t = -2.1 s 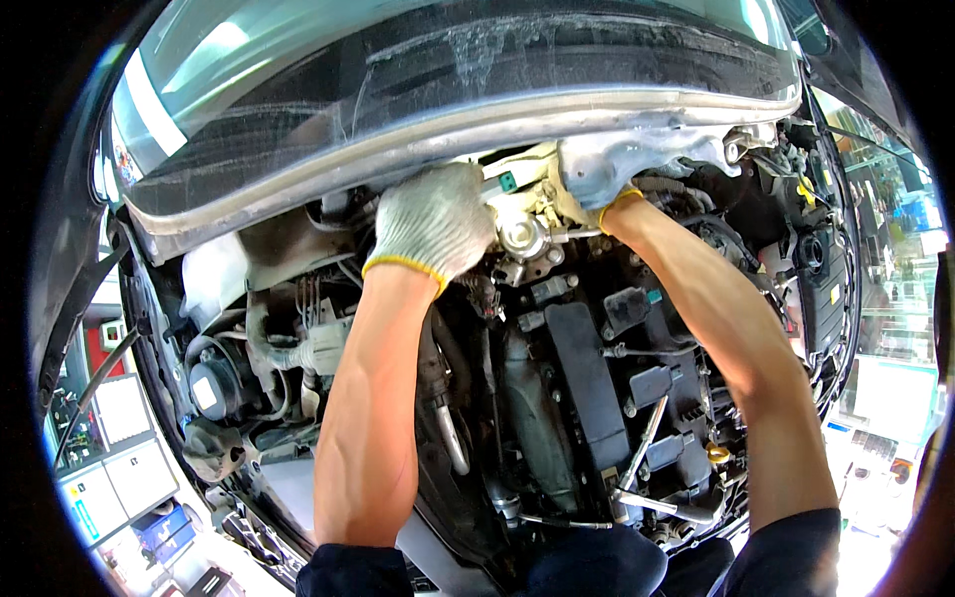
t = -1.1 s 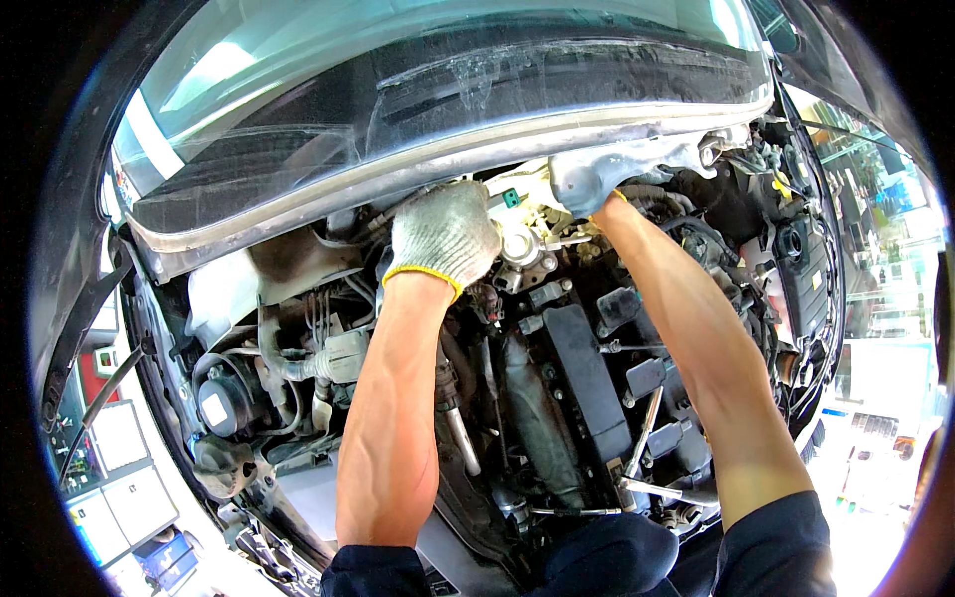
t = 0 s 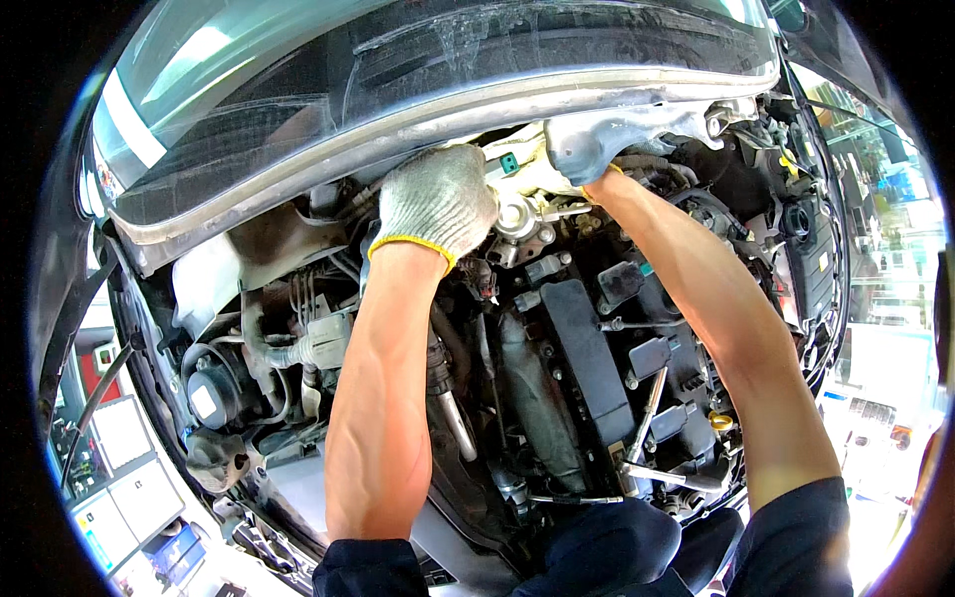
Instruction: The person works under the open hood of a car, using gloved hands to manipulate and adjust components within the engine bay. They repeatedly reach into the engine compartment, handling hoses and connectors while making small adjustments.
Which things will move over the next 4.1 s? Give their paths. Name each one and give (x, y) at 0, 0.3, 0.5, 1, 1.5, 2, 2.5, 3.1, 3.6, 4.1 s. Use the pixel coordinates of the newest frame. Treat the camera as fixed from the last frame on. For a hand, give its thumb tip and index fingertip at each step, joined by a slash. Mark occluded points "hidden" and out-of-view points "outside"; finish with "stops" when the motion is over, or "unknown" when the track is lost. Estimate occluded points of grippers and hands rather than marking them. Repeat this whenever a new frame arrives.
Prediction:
small green flashlight: (504, 164) (496, 163) (505, 161) (530, 163) (521, 149) (514, 162) hidden hidden hidden hidden
left hand: (487, 195)/(464, 176) (476, 185)/(470, 173) (473, 185)/(469, 165) (488, 188)/(483, 178) (507, 181)/(491, 170) (519, 186)/(494, 180) (543, 172)/(531, 159) (538, 163)/(532, 171) (531, 157)/(521, 164) (535, 166)/(524, 170)
right hand: (544, 123)/(542, 110) (527, 126)/(527, 112) (522, 129)/(522, 115) (541, 113)/(537, 100) (549, 124)/(553, 113) (524, 127)/(524, 119) (509, 130)/(509, 123) (509, 130)/(507, 125) (517, 132)/(508, 133) (551, 121)/(524, 124)

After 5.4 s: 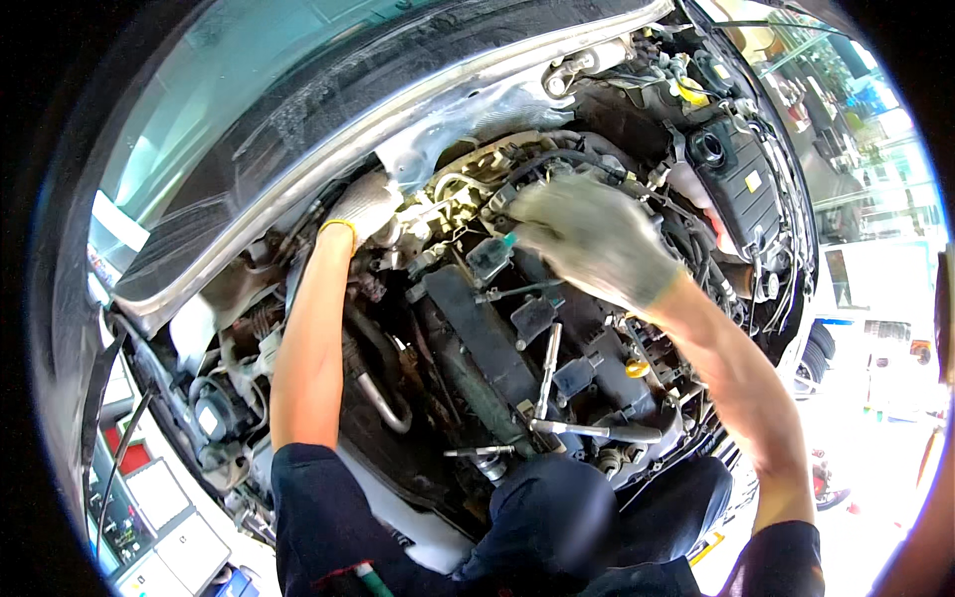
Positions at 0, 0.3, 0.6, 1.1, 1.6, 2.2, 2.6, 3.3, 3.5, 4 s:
small green flashlight: hidden (400, 200) (435, 196) (438, 194) (454, 201) (450, 200) (437, 194) (417, 194) (429, 189) (391, 189)
black wiring harness: (564, 155) (564, 155) (572, 154) (574, 158) (572, 157) (593, 139) (584, 136) (547, 134) (553, 134) (566, 135)
left hand: (398, 193)/(390, 194) (409, 215)/(384, 206) (440, 215)/(416, 202) (440, 210)/(420, 203) (454, 219)/(435, 211) (446, 219)/(427, 210) (439, 211)/(418, 200) (412, 216)/(399, 198) (422, 214)/(409, 197) (395, 211)/(375, 206)
right hand: (558, 233)/(562, 227) (671, 214)/(668, 191) (598, 194)/(572, 139) (607, 201)/(612, 180) (592, 170)/(600, 170) (619, 149)/(623, 143) (621, 153)/(609, 131) (560, 118)/(558, 105) (513, 169)/(523, 160) (470, 169)/(481, 159)

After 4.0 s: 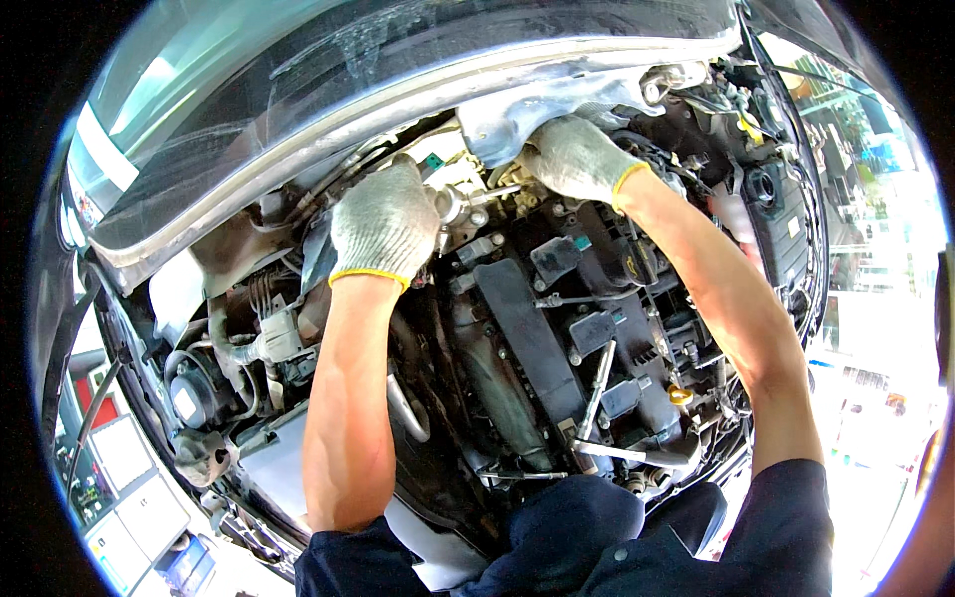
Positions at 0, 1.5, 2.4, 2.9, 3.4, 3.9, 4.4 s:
right hand: (517, 157)/(527, 148) (465, 146)/(462, 126) (445, 141)/(443, 118) (467, 141)/(467, 119) (474, 137)/(472, 120) (474, 143)/(473, 129) (560, 144)/(549, 135)

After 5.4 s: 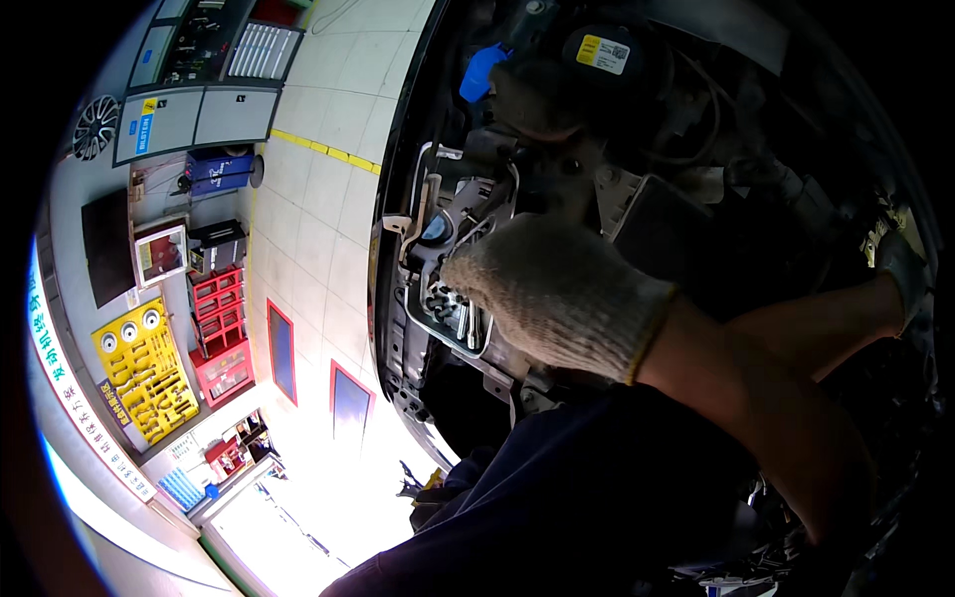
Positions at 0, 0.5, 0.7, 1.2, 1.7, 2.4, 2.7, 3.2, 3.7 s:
small green flashlight: (874, 253) (868, 249) (872, 249) (877, 241) (848, 166) (849, 216) (734, 103) (724, 71) (748, 104)
left hand: (907, 307)/(907, 288) (861, 266)/(855, 252) (862, 256)/(856, 228) (867, 256)/(859, 222) (835, 184)/(821, 147) (825, 207)/(796, 185) (747, 117)/(725, 103) (756, 86)/(745, 103) (760, 127)/(744, 107)
right hand: (502, 294)/(488, 276) (882, 368)/(888, 355) (875, 294)/(876, 289) (915, 271)/(907, 245) (911, 252)/(909, 238) (873, 241)/(877, 228) (870, 239)/(874, 225) (872, 246)/(875, 232) (867, 247)/(871, 233)

